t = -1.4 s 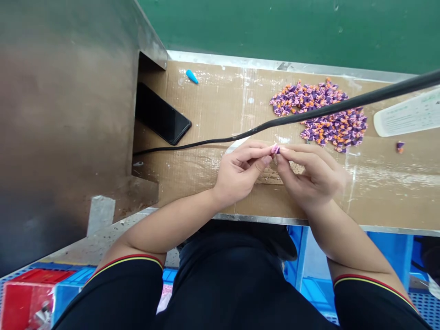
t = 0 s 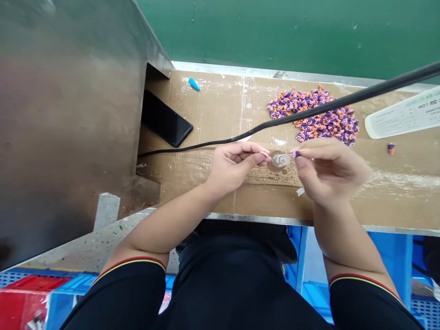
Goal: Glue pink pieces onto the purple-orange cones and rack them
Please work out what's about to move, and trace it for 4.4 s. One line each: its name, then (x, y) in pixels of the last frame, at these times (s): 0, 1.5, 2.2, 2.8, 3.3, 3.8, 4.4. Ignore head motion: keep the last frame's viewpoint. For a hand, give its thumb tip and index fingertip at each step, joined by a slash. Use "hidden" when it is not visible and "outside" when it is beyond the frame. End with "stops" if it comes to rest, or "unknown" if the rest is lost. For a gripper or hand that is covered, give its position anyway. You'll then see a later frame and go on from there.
purple-orange cone: (297, 154) (289, 159) (272, 155) (272, 155) (272, 153) (273, 153) (439, 261)
small pink piece: (267, 154) (262, 147) (266, 150) (268, 153) (269, 150) (270, 150) (437, 256)
left hand: (273, 156)/(268, 155) (268, 144)/(265, 149) (269, 147)/(270, 152) (272, 152)/(271, 156) (272, 156)/(274, 152) (268, 154)/(271, 151) (280, 161)/(272, 157)
right hand: (294, 156)/(295, 157) (291, 160)/(287, 164) (273, 158)/(271, 164) (272, 158)/(270, 164) (274, 155)/(270, 159) (276, 155)/(274, 159) outside

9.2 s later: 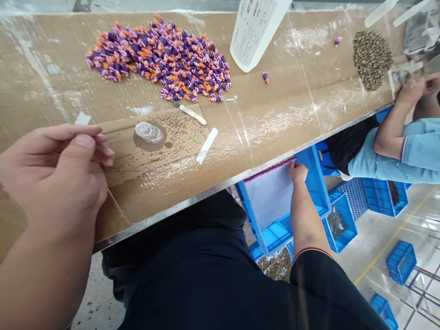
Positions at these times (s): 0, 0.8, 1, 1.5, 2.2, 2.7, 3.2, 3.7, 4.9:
right hand: (286, 162)/(289, 166) (284, 163)/(282, 170) (283, 162)/(281, 170) (284, 160)/(285, 167) (284, 165)/(281, 171) (285, 161)/(284, 171) (280, 161)/(283, 168) (280, 164)/(283, 166) (280, 164)/(282, 169)

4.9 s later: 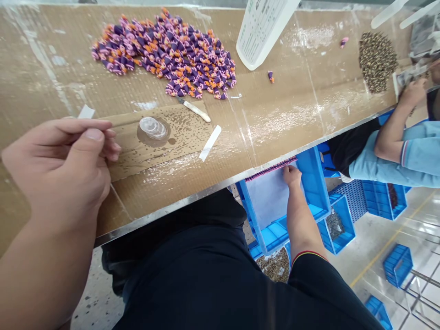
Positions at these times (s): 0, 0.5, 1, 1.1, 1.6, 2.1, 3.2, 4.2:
left hand: (103, 137)/(105, 125) (102, 137)/(105, 125) (104, 139)/(108, 125) (103, 139)/(106, 124) (151, 155)/(156, 143) (151, 154)/(153, 137) (107, 166)/(132, 161) (92, 141)/(89, 120)
right hand: (281, 165)/(283, 170) (285, 163)/(289, 164) (305, 179)/(311, 172) (313, 188)/(321, 181) (263, 196)/(275, 179) (260, 201)/(270, 181) unknown

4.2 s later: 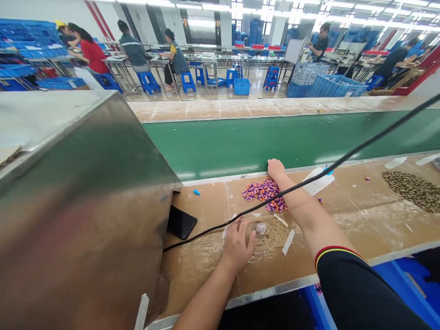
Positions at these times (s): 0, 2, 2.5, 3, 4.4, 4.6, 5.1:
purple-orange cone: hidden hidden hidden (269, 224) (275, 224) (271, 218) (258, 227)
right hand: (262, 169)/(265, 165) (287, 206)/(285, 201) (270, 214)/(273, 208) (272, 225)/(269, 224) (278, 225)/(277, 227) (273, 219)/(272, 218) (259, 228)/(258, 229)

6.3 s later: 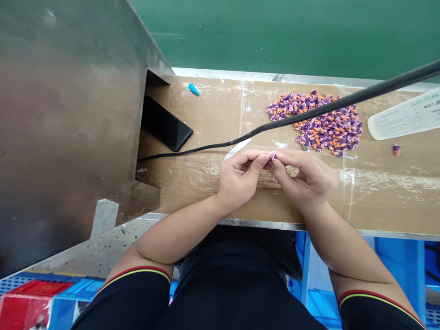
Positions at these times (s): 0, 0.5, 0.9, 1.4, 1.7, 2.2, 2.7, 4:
purple-orange cone: (274, 157) (290, 161) (286, 156) (275, 156) (275, 158) (278, 155) outside hidden
small pink piece: (271, 156) (263, 148) (264, 150) (269, 154) (271, 155) (275, 153) outside hidden
left hand: (277, 156)/(275, 159) (268, 145)/(266, 150) (265, 148)/(268, 152) (272, 152)/(272, 157) (272, 157)/(276, 159) (272, 163)/(283, 155) (284, 169)/(275, 143) (286, 160)/(265, 143)
right hand: (272, 159)/(269, 161) (293, 162)/(288, 164) (287, 158)/(281, 156) (275, 157)/(269, 158) (274, 159)/(269, 161) (280, 158)/(277, 159) outside (305, 229)/(299, 229)

